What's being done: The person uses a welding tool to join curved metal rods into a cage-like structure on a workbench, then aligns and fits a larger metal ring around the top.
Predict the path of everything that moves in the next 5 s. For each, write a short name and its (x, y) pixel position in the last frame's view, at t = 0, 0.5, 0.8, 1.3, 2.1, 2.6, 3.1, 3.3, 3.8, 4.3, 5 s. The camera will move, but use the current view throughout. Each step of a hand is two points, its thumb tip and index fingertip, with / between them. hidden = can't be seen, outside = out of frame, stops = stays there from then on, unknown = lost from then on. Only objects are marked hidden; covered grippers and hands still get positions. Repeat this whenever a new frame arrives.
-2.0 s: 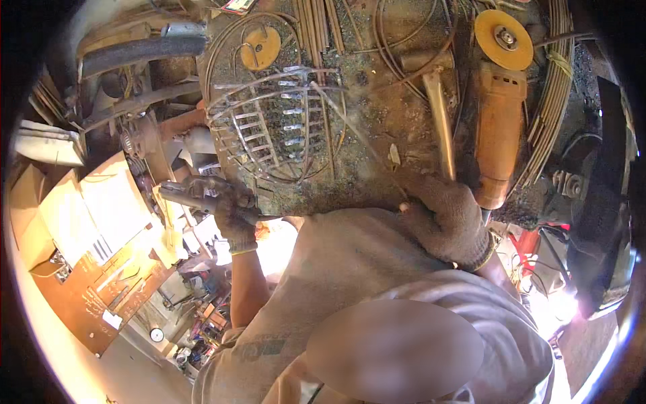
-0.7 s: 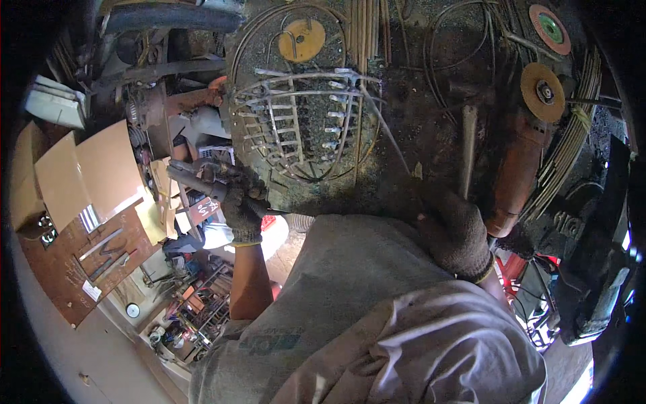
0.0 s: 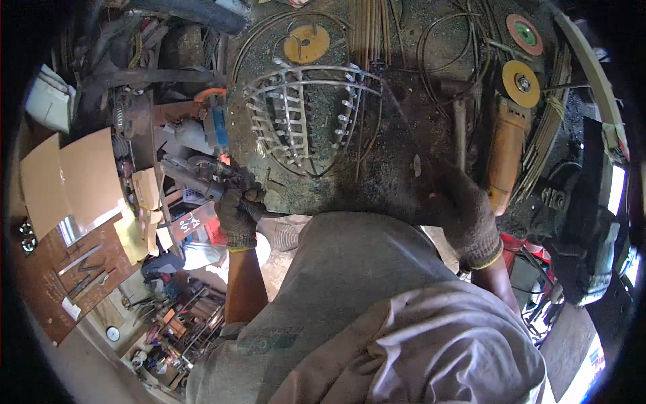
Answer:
welding electrode holder: (200, 182) (193, 183) (187, 181) (189, 179) (195, 123) (190, 125) (193, 131) (204, 116) (186, 127) (209, 78) (226, 87)
straight metal rod: (406, 121) (411, 139) (276, 152) (251, 123) (250, 126) (231, 130) (234, 121) (236, 126) (244, 127) (249, 125) (257, 127)
left hand: (234, 189)/(240, 180) (224, 200)/(229, 188) (217, 207)/(219, 193) (216, 202)/(215, 185) (198, 158)/(207, 129) (205, 158)/(206, 133) (206, 155)/(202, 130) (204, 144)/(209, 116) (188, 137)/(195, 113) (202, 87)/(217, 89) (218, 84)/(233, 89)
right hand: (439, 196)/(434, 163) (417, 224)/(427, 198) (296, 218)/(314, 189) (266, 158)/(292, 131) (249, 184)/(267, 161) (234, 175)/(251, 153) (236, 171)/(252, 147) (231, 179)/(246, 159) (232, 182)/(245, 165) (233, 181)/(247, 166) (238, 184)/(250, 169)

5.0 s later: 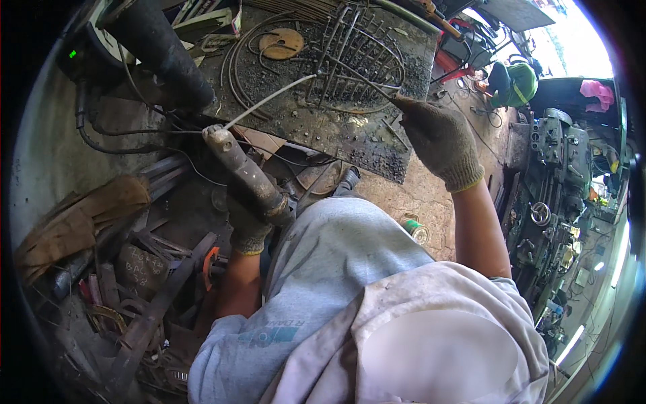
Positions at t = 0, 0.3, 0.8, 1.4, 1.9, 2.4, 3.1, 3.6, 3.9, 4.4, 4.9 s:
welding electrode holder: (246, 172) (245, 169) (250, 168) (260, 160) (258, 161) (271, 170) (254, 170) (263, 165) (267, 165) (270, 162) (256, 168)
left hand: (237, 179)/(254, 166) (233, 177)/(254, 167) (235, 173)/(254, 165) (266, 176)/(269, 163) (273, 179)/(271, 163) (278, 182)/(271, 165) (280, 187)/(269, 171) (283, 182)/(269, 166) (288, 182)/(274, 167) (281, 187)/(270, 170) (245, 193)/(239, 175)
right hand: (405, 123)/(397, 100) (405, 124)/(397, 100) (406, 123)/(396, 99) (405, 124)/(396, 99) (406, 124)/(397, 101) (414, 122)/(409, 106) (407, 121)/(395, 100) (403, 123)/(396, 100) (409, 123)/(398, 103) stops

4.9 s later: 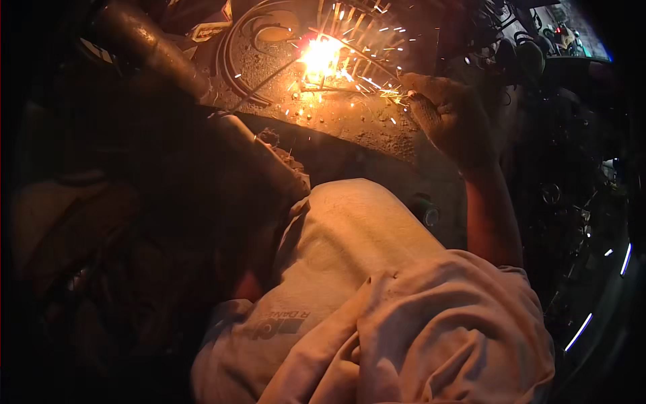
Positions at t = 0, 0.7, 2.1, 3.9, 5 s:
welding electrode holder: (260, 154) (264, 143) (233, 160) (230, 168) (235, 185)
straight metal rod: (371, 60) (365, 58) hidden (352, 98) (445, 68)
left hand: (250, 179)/(244, 162) (257, 158)/(270, 145) (235, 169)/(248, 154) (217, 182)/(239, 164) (240, 187)/(258, 177)
right hand: (415, 98)/(408, 78) (413, 98)/(400, 78) (412, 101)/(401, 78) (408, 120)/(393, 103) (449, 105)/(445, 92)

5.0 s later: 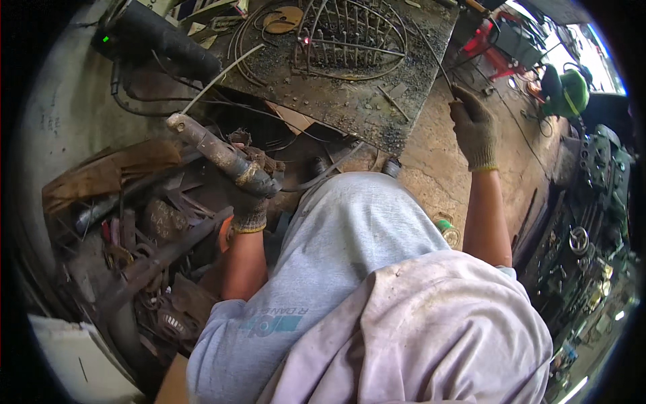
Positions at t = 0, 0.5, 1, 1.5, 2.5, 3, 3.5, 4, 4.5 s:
welding electrode holder: (222, 156) (238, 226) (261, 195) (247, 190) (245, 193) (234, 203) (431, 52) hidden hidden
straight metal rod: (434, 55) (431, 112) (349, 78) (332, 82) (428, 35) (403, 34) stops
left hand: (227, 159)/(243, 152) (275, 224)/(269, 212) (275, 208)/(283, 187) (262, 203)/(265, 182) (253, 202)/(261, 187) (284, 196)/(276, 185) (513, 103)/(490, 75) (540, 109)/(530, 89) (433, 96)/(422, 86)
right hand: (453, 103)/(451, 90) (455, 94)/(446, 77) (395, 102)/(380, 89) (380, 96)/(368, 83) (457, 83)/(453, 67) (417, 49)/(414, 39) (502, 129)/(481, 97) (545, 75)/(540, 72) (546, 30)/(541, 29)

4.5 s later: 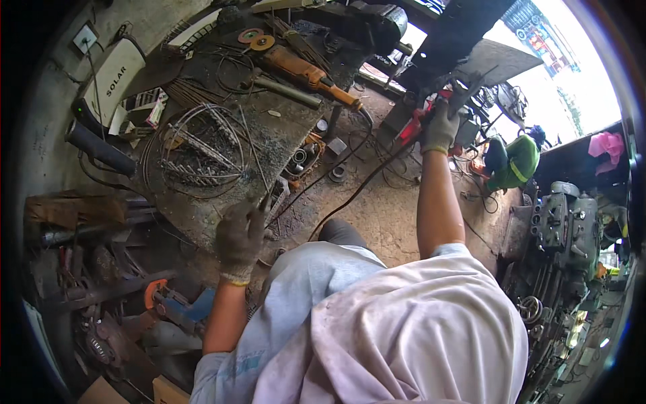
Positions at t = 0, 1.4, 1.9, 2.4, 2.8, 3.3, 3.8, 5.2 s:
welding electrode holder: (456, 101) (416, 22) (407, 32) stops
left hand: (259, 213)/(252, 203) (196, 231)/(179, 235) (205, 224)/(190, 230) (299, 153)/(292, 144) (391, 221)/(405, 188) (340, 295)/(376, 246) (348, 239)/(367, 176) (201, 187)/(182, 178)
right hand: (446, 100)/(444, 101) (411, 41)/(405, 37) (404, 64)/(397, 53) (437, 63)/(433, 64) (421, 64)/(423, 54) (350, 86)/(352, 75) (249, 75)/(257, 66) (257, 95)/(243, 98)

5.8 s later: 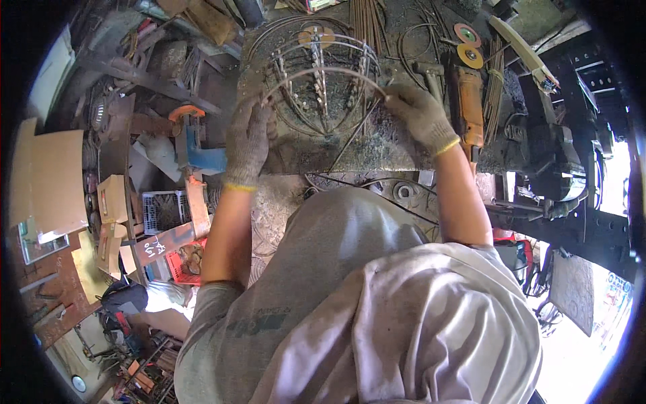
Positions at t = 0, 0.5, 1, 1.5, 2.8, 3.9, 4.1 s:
straight metal rod: (354, 133) (354, 133) (354, 133) (354, 133) (403, 118) (434, 138) (465, 104)
curved metal rod: (325, 69) (323, 48) (321, 49) (326, 49) outside (261, 29) (259, 30)
left hand: (266, 106)/(271, 103) (268, 89)/(261, 80) (264, 94)/(263, 84) (265, 93)/(257, 82) (236, 64)/(236, 63) (250, 57)/(254, 59) (246, 58)/(246, 62)
right hand: (388, 101)/(385, 91) (377, 69)/(379, 64) (386, 77)/(388, 70) (407, 84)/(411, 73) (398, 116)/(404, 104) (480, 215)/(482, 203) (484, 189)/(485, 179)

